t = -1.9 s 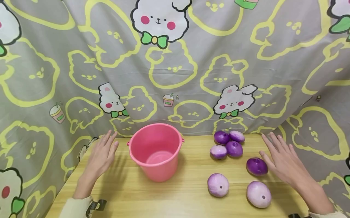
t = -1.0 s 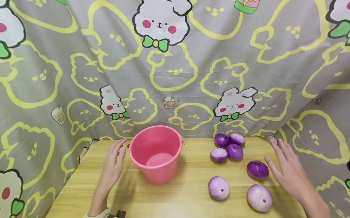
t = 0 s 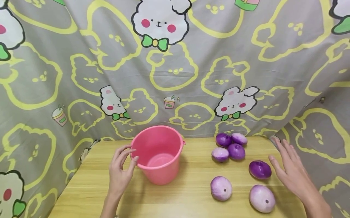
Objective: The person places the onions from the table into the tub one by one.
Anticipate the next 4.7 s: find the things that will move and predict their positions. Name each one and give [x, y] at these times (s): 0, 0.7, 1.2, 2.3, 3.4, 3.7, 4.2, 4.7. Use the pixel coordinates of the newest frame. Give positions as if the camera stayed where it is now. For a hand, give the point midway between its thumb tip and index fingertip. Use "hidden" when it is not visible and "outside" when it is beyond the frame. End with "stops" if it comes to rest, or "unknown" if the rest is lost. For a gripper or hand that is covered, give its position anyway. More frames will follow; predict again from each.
pink plastic bucket: [158, 155] [157, 154] [158, 154] [167, 161] [176, 168] [177, 170] [181, 171] [184, 171]
left hand: [136, 156] [137, 164] [137, 166] [144, 174] [151, 182] [152, 184] [156, 186] [160, 186]
right hand: [276, 148] [278, 150] [275, 150] [267, 154] [263, 160] [262, 163] [258, 166] [258, 168]

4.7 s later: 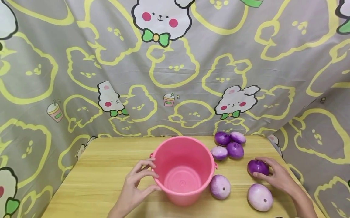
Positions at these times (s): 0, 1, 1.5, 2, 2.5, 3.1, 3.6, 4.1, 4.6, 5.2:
purple and white onion: [258, 168] [260, 167] [261, 164] [261, 161] [260, 160] [259, 158] [257, 156] [255, 155] [253, 155] [249, 154]
right hand: [256, 168] [259, 167] [259, 164] [260, 162] [259, 160] [258, 158] [258, 157] [257, 156] [255, 157] [252, 156]

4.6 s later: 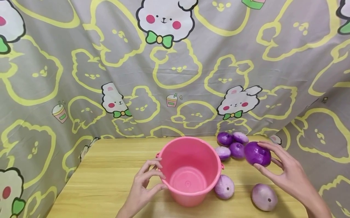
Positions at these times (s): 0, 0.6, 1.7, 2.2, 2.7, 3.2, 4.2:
purple and white onion: [257, 154] [253, 153] [244, 151] [233, 154] [225, 156] [221, 156] [214, 159]
right hand: [259, 156] [256, 156] [249, 156] [239, 160] [231, 162] [227, 163] [220, 164]

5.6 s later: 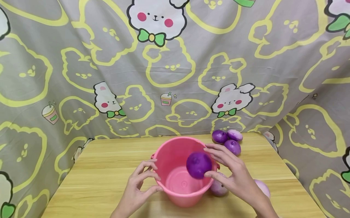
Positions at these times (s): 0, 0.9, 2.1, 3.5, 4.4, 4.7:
purple and white onion: [199, 165] [186, 184] stops
right hand: [207, 164] [215, 162] [230, 156] [228, 166] [222, 169] [222, 170]

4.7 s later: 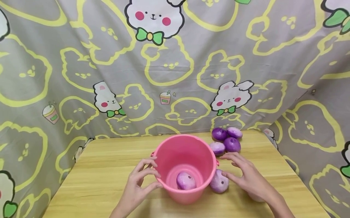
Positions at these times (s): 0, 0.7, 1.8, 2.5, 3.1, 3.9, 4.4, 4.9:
purple and white onion: [219, 182] [219, 182] [218, 181] [220, 178] [224, 169] [229, 159] [234, 155] [236, 153]
right hand: [221, 167] [218, 173] [215, 180] [214, 176] [219, 170] [227, 160] [232, 155] [235, 154]

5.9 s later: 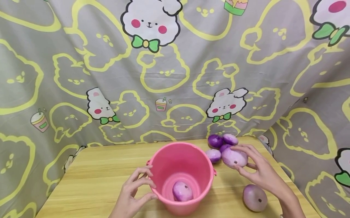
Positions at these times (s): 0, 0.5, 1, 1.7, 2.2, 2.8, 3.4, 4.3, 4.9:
purple and white onion: [235, 157] [235, 155] [235, 154] [234, 152] [233, 152] [230, 152] [222, 154] [207, 152] [201, 151]
right hand: [234, 159] [235, 157] [236, 156] [236, 155] [236, 156] [233, 158] [225, 159] [208, 158] [201, 156]

